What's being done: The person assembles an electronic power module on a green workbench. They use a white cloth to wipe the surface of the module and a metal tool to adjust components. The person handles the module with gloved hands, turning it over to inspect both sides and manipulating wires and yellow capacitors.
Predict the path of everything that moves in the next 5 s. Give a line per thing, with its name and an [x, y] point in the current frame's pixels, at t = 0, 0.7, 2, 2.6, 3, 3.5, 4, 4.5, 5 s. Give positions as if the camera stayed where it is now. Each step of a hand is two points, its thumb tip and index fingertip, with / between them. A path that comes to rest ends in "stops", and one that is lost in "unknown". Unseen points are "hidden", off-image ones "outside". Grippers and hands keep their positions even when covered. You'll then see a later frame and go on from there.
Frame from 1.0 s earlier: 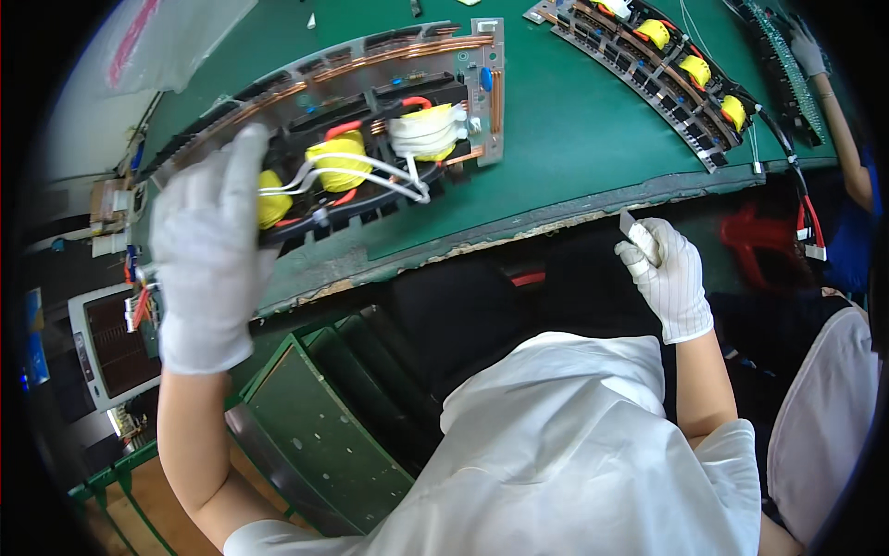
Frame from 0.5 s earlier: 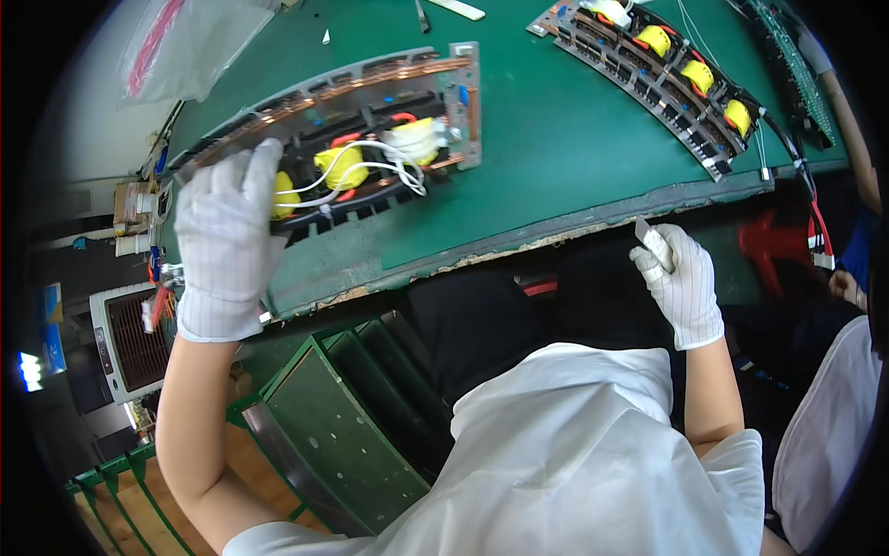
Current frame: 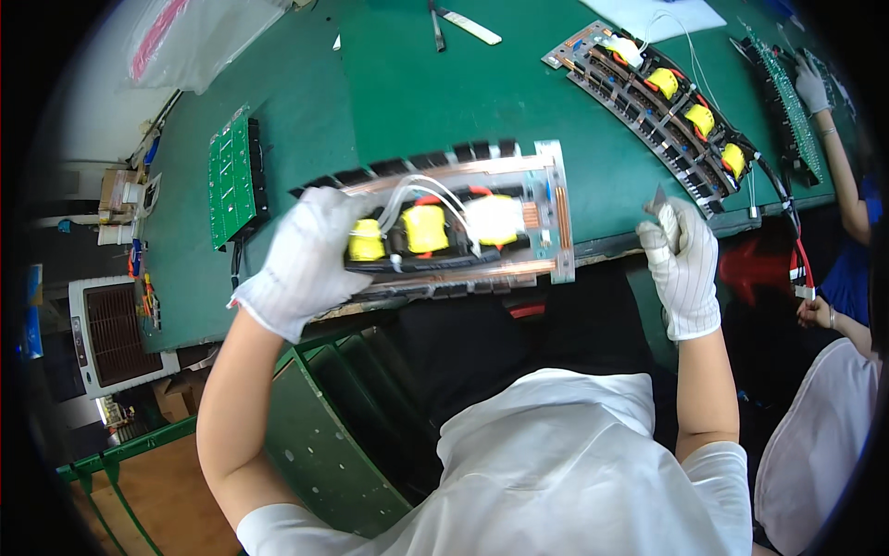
power module board with yellow coils: [414, 228] [438, 245] [439, 238] [441, 240] [442, 240] [443, 241] [453, 243] [442, 240] [441, 243]
small blade with white-wrapped handle: [664, 213] [628, 181] [561, 176] [561, 175] [595, 158] [603, 303] [602, 298] [598, 296] [590, 316]
left hand: [364, 261]/[374, 202] [417, 278]/[420, 210] [380, 272]/[366, 207] [378, 269]/[366, 203] [379, 274]/[367, 207] [327, 274]/[315, 239] [293, 292]/[275, 268] [332, 285]/[332, 231] [339, 272]/[344, 219]
right hand: [637, 225]/[658, 204] [617, 187]/[628, 172] [570, 185]/[574, 172] [583, 176]/[585, 171] [603, 173]/[610, 160] [586, 291]/[596, 256] [598, 284]/[600, 254] [580, 290]/[591, 276] [574, 301]/[578, 290]

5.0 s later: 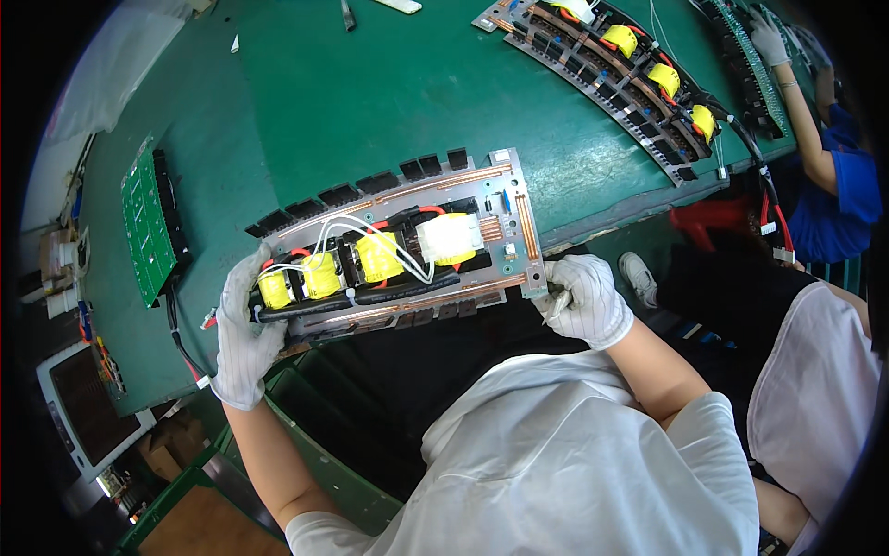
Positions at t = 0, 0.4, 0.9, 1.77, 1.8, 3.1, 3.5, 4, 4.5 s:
power module board with yellow coils: [378, 256] [377, 256] [376, 256] [378, 257] [377, 255] [387, 252] [351, 174] [363, 186] [356, 212]
small blade with white-wrapped handle: [558, 304] [560, 306] [563, 299] [564, 299] [565, 296] [632, 223] [627, 113] [610, 125] [645, 135]
left hand: [274, 309]/[265, 250] [282, 310]/[265, 247] [280, 303]/[266, 246] [288, 306]/[266, 246] [290, 307]/[265, 245] [261, 271]/[264, 233] [152, 224]/[230, 190] [234, 311]/[253, 262] [211, 278]/[227, 241]
right hand: [538, 290]/[541, 279] [543, 288]/[544, 265] [550, 286]/[547, 261] [556, 283]/[543, 254] [557, 283]/[542, 254] [582, 209]/[600, 176] [572, 96]/[560, 99] [589, 116]/[548, 109] [602, 110]/[583, 115]

